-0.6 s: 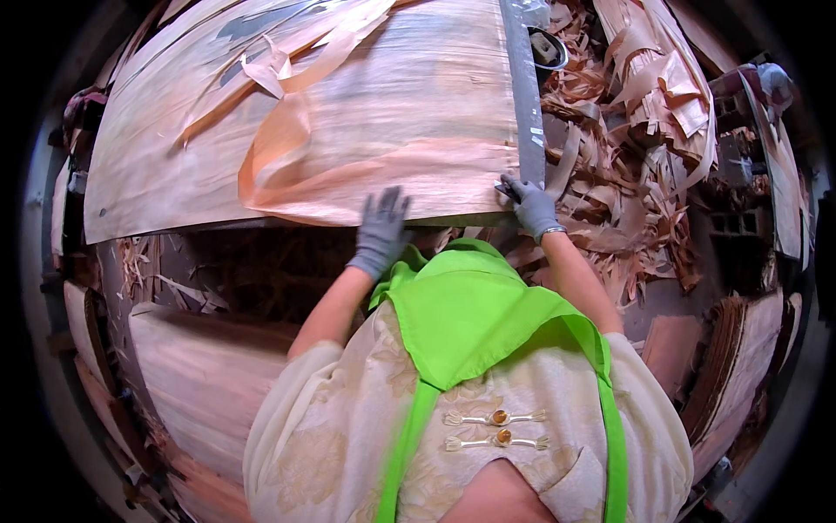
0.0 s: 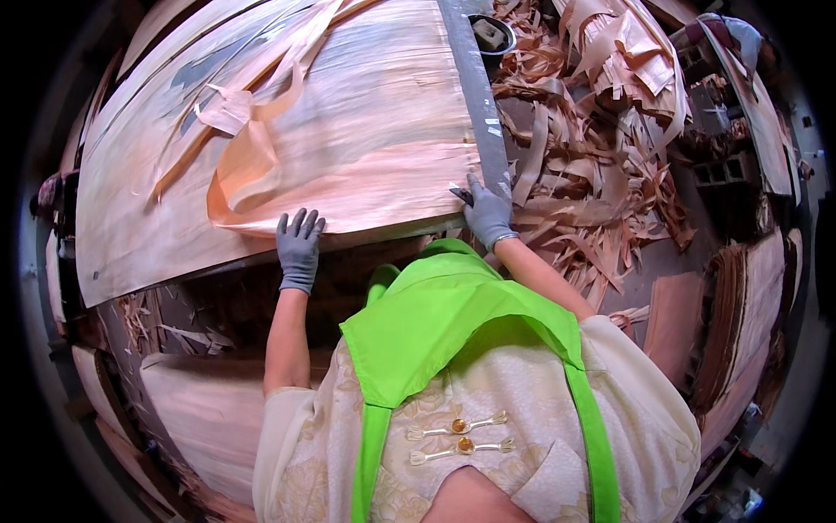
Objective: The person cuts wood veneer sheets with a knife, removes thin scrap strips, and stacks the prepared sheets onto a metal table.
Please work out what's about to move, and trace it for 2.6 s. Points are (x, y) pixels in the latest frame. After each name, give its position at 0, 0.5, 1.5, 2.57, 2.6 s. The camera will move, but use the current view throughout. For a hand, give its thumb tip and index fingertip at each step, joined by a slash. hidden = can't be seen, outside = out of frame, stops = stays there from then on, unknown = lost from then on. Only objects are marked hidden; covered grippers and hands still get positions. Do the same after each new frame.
small dark knife: (462, 196) (481, 177) (332, 200) (369, 188) (357, 189)
long curled peach veneer strip: (320, 207) (320, 201) (294, 208) stops
left hand: (315, 234)/(322, 222) (336, 213)/(333, 199) (330, 201)/(315, 188) (346, 204)/(303, 186) (347, 205)/(302, 187)
right hand: (469, 205)/(471, 174) (479, 191)/(473, 177) (344, 212)/(351, 202) (381, 192)/(384, 187) (374, 191)/(376, 187)

